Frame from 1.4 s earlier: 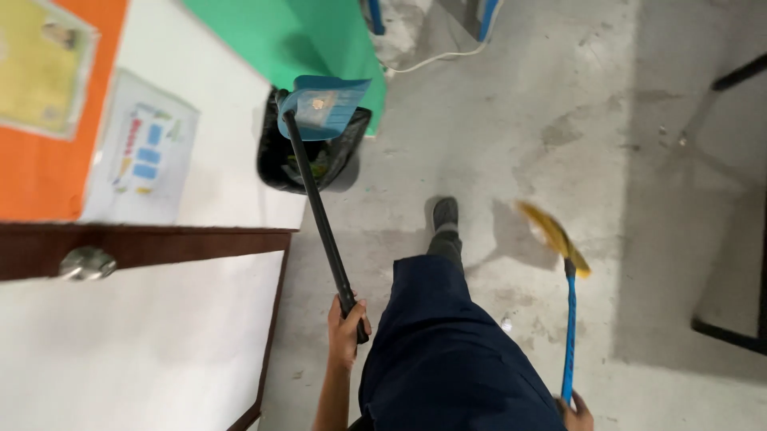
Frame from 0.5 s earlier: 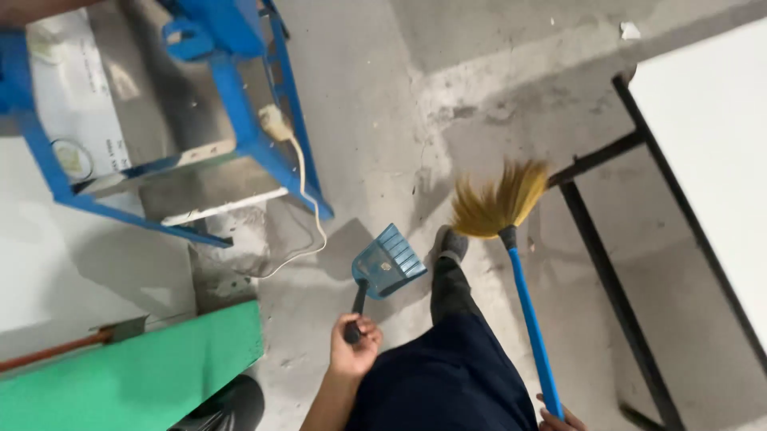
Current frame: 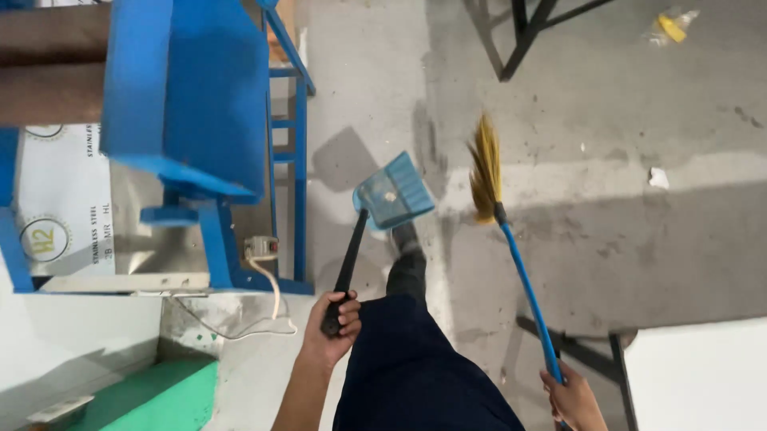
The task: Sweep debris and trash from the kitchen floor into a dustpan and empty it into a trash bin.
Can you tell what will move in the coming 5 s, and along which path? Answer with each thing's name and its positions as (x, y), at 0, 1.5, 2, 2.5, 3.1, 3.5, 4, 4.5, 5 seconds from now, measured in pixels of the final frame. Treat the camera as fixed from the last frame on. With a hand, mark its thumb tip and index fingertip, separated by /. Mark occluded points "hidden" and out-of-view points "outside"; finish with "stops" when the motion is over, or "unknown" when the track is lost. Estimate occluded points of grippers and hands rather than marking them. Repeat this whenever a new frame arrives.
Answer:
blue dustpan with black handle: (391, 195) outside outside outside outside outside outside stops
straw broom with blue handle: (500, 213) outside outside outside outside outside outside outside outside
left hand: (341, 296)/(348, 299) outside outside outside outside outside outside stops
right hand: (543, 375)/(546, 383) outside outside outside outside outside outside outside outside

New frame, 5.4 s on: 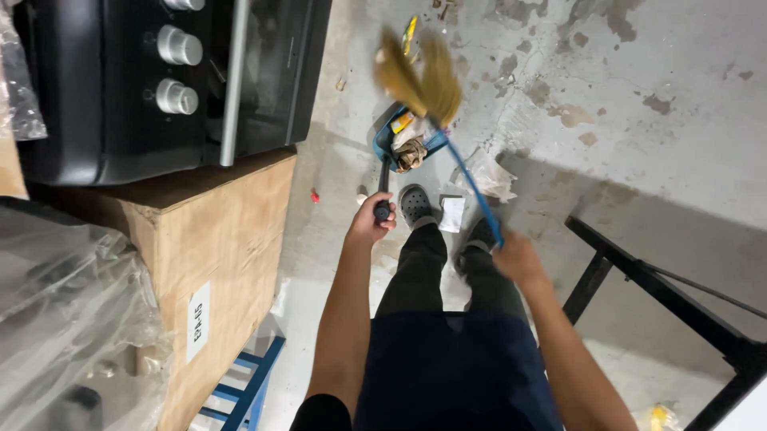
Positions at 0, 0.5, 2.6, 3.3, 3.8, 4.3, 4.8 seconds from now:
blue dustpan with black handle: (398, 139) (407, 154) outside outside outside outside outside
straw broom with blue handle: (436, 125) (429, 172) outside outside outside outside outside
crumpled brown paper: (411, 153) hidden (366, 430) outside outside outside outside
orange wrapper: (403, 122) hidden hidden outside outside outside outside
long clear plastic wrapper: (412, 84) (410, 86) outside outside outside outside outside
left hand: (387, 192)/(387, 198) (394, 245)/(398, 241) outside outside outside outside outside
right hand: (502, 241)/(499, 225) (537, 347)/(534, 310) (339, 400)/(340, 396) outside outside outside outside

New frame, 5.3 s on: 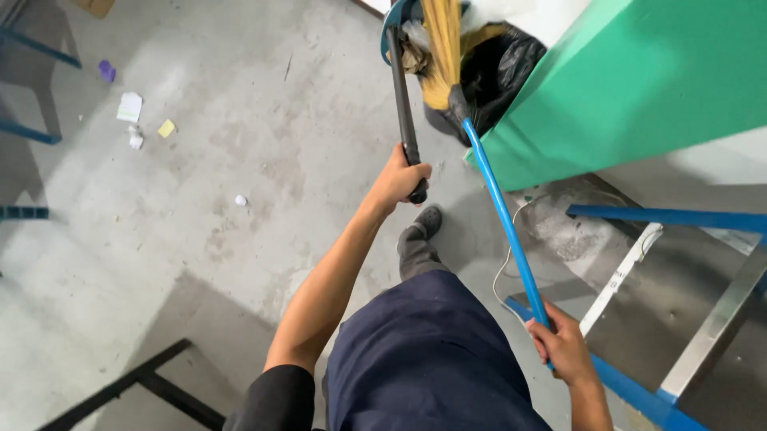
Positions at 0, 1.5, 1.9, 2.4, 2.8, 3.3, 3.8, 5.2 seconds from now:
blue dustpan with black handle: (405, 36) outside outside (476, 150) (557, 386) outside outside outside
straw broom with blue handle: (459, 105) (478, 127) (475, 121) (492, 320) outside outside outside outside
left hand: (428, 172)/(416, 159) (337, 90)/(333, 91) (333, 104)/(326, 101) (315, 178)/(315, 179) (457, 288)/(446, 285) outside outside outside
right hand: (530, 326)/(527, 306) (351, 312)/(382, 301) (359, 300)/(391, 289) outside outside outside outside outside

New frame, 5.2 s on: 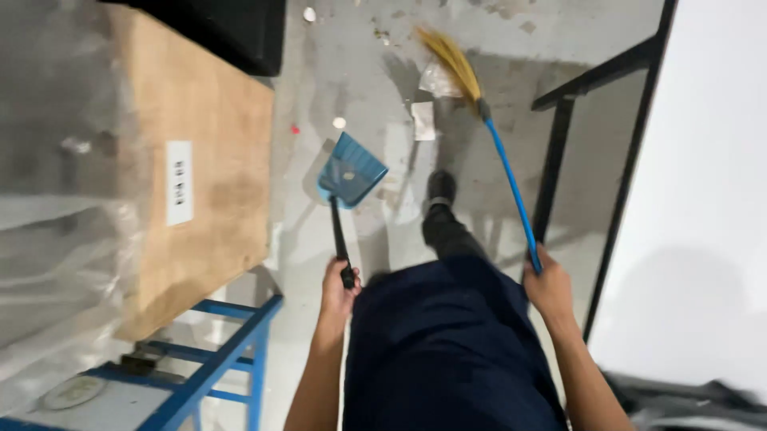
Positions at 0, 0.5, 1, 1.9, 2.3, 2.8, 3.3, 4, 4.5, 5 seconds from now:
blue dustpan with black handle: (351, 171) (384, 137) (367, 130) (299, 147) (284, 160) (289, 166) (296, 145) (293, 130) (292, 143) (292, 146)
straw broom with blue handle: (483, 109) (492, 20) (406, 99) (396, 120) (343, 148) (318, 98) outside outside (301, 14) outside
crumpled clear plastic bag: (439, 80) (439, 80) (382, 131) (339, 159) (330, 169) (330, 170) (330, 151) stops
white paper slip: (423, 121) (423, 121) (411, 160) (367, 187) (353, 196) (355, 188) (355, 173) stops
left hand: (343, 259)/(345, 256) (380, 172)/(385, 175) (367, 172)/(372, 167) (305, 198)/(313, 193) (277, 204)/(286, 200) (284, 211)/(293, 206) (292, 186)/(300, 186) (279, 184)/(287, 192) (290, 184)/(296, 192) (293, 181)/(298, 187)
right hand: (527, 262)/(537, 244) (556, 128)/(557, 112) (529, 176)/(520, 164) (515, 233)/(517, 212) (413, 228)/(415, 221) (429, 197)/(432, 176) (441, 13)/outside outside (433, 2)/outside (436, 11)/(416, 2)

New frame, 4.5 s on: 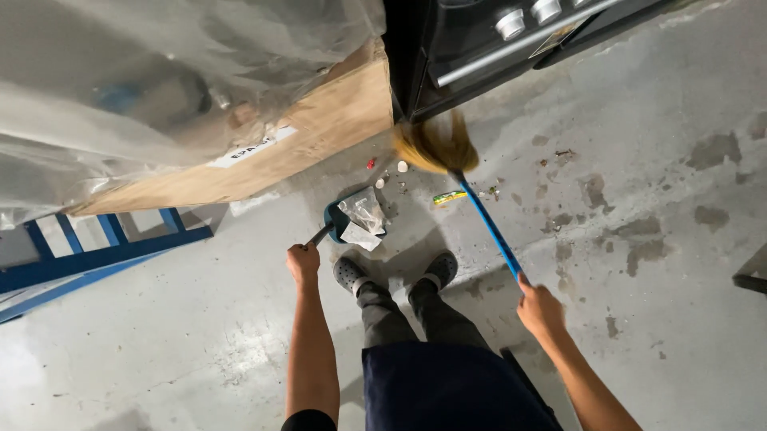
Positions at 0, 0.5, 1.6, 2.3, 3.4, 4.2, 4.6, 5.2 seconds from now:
blue dustpan with black handle: (348, 218) (345, 222) (345, 225) (337, 241) (327, 243) stops
straw broom with blue handle: (458, 175) (463, 170) (390, 235) (442, 275) (392, 250) (394, 281) (373, 233) (398, 276)
crumpled clear plastic bag: (363, 210) (360, 212) (358, 220) (351, 238) (344, 238) (335, 243) stops
white paper slip: (361, 237) (358, 239) (357, 242) (333, 256) (329, 257) (326, 266) stops
yellow-green wrapper: (449, 196) (449, 196) (401, 251) (358, 263) stops
white bottle cap: (403, 166) (403, 166) hidden hidden (339, 225) (312, 261) (327, 254) (327, 254)
left hand: (309, 243)/(307, 249) (313, 245)/(312, 249) (315, 250)/(311, 255) (303, 247)/(299, 248) (302, 256)/(300, 257) (294, 265)/(293, 267) stops
right hand: (524, 297)/(521, 274) (517, 317)/(516, 293) (498, 376)/(493, 350) (425, 409)/(439, 393) (397, 412)/(411, 387) outside (415, 385)/(420, 358) outside

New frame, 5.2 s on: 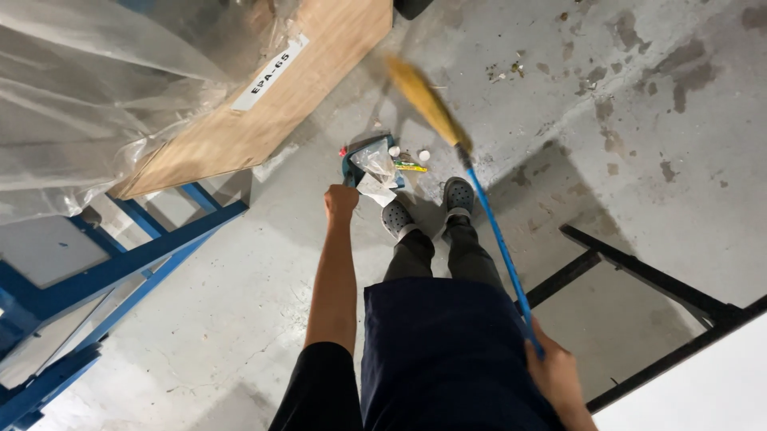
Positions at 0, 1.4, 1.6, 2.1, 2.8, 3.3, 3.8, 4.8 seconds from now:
blue dustpan with black handle: (367, 165) (377, 210) (364, 244) (305, 360) outside outside outside outside
straw broom with blue handle: (464, 156) (413, 238) (396, 276) (300, 412) outside outside outside outside
crumpled clear plastic bag: (374, 162) hidden hidden hidden outside outside outside hidden
white paper slip: (376, 190) (403, 229) (392, 252) (322, 351) outside outside outside outside
yellow-green wrapper: (410, 166) (414, 176) (382, 199) (278, 317) outside outside outside outside
white bottle cap: (394, 151) (377, 212) (342, 277) outside outside outside outside outside
left hand: (346, 189)/(346, 194) (355, 300)/(362, 310) (368, 341)/(377, 346) (362, 415)/(375, 416) outside outside outside outside
right hand: (528, 340)/(531, 310) (580, 319)/(553, 287) (588, 317)/(555, 285) (430, 372)/(401, 353) outside outside outside outside

